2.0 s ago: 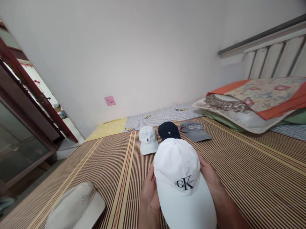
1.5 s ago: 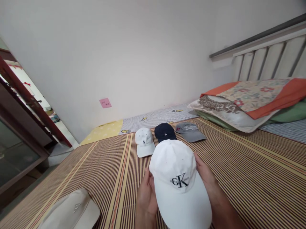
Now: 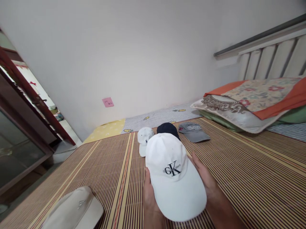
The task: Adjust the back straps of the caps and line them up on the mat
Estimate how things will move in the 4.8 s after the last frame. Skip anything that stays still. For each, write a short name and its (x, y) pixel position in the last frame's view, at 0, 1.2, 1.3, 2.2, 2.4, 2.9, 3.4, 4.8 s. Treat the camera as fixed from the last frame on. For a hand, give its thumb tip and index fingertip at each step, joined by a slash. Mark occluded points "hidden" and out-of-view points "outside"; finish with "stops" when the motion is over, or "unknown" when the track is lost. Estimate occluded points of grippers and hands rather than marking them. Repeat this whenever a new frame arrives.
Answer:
white CK cap: (173, 174) (165, 168) (160, 168) (179, 154) (179, 156) (167, 169) (166, 169) (207, 162)
left hand: (150, 165)/(168, 159) (145, 165)/(160, 159) (141, 165)/(155, 157) (156, 166)/(162, 163) (154, 165)/(161, 161) (147, 165)/(155, 156) (147, 164)/(156, 156) (157, 169)/(161, 167)
right hand: (187, 152)/(173, 149) (182, 156)/(175, 157) (181, 158)/(176, 158) (198, 155)/(198, 152) (197, 157)/(196, 154) (183, 163)/(181, 160) (181, 161)/(179, 160) (230, 166)/(229, 164)

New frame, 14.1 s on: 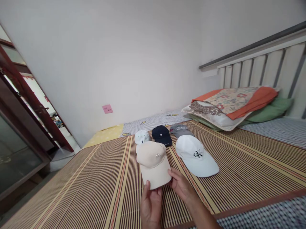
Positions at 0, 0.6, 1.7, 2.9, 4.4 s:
beige cap: (153, 163) (158, 181) (160, 173) (163, 174) (158, 171)
left hand: (149, 180)/(148, 173) (142, 184)/(142, 175) (158, 175)/(157, 167) (158, 177)/(155, 180) (150, 174)/(151, 178)
right hand: (168, 169)/(166, 168) (175, 178)/(169, 169) (170, 161)/(163, 156) (170, 169)/(167, 173) (161, 173)/(160, 173)

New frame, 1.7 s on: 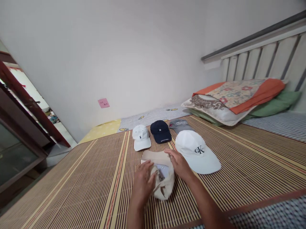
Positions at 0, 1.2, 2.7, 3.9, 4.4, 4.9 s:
left hand: (156, 173)/(155, 164) (157, 176)/(153, 179) (148, 174)/(149, 177) (151, 176)/(152, 179) stops
right hand: (169, 158)/(162, 152) (169, 166)/(166, 171) (160, 171)/(159, 171) (159, 171)/(158, 167) (159, 172)/(163, 175) (161, 175)/(162, 178)

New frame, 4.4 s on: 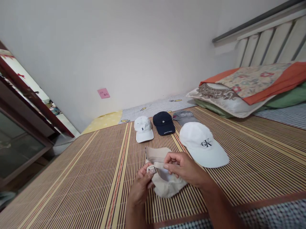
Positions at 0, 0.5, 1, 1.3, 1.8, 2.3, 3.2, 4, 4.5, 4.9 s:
right hand: (164, 166)/(167, 170) (165, 170)/(167, 173) (163, 169)/(166, 173) (163, 168)/(167, 175) (163, 169)/(165, 174) (162, 168)/(163, 171) (163, 171)/(162, 174) (170, 171)/(171, 175) (167, 173)/(167, 175) (166, 174)/(164, 175)

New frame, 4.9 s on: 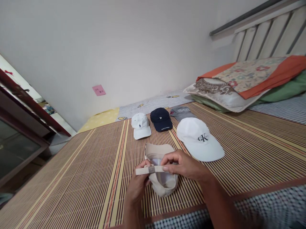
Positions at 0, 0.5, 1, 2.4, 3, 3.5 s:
left hand: (153, 165)/(148, 173) (153, 165)/(150, 172) (155, 165)/(151, 173) (146, 165)/(149, 172) (151, 169)/(152, 172) (152, 169)/(151, 172)
right hand: (163, 170)/(161, 171) (162, 168)/(162, 172) (162, 168)/(162, 172) (167, 161)/(165, 162) (163, 168)/(163, 170) (164, 166)/(164, 169)

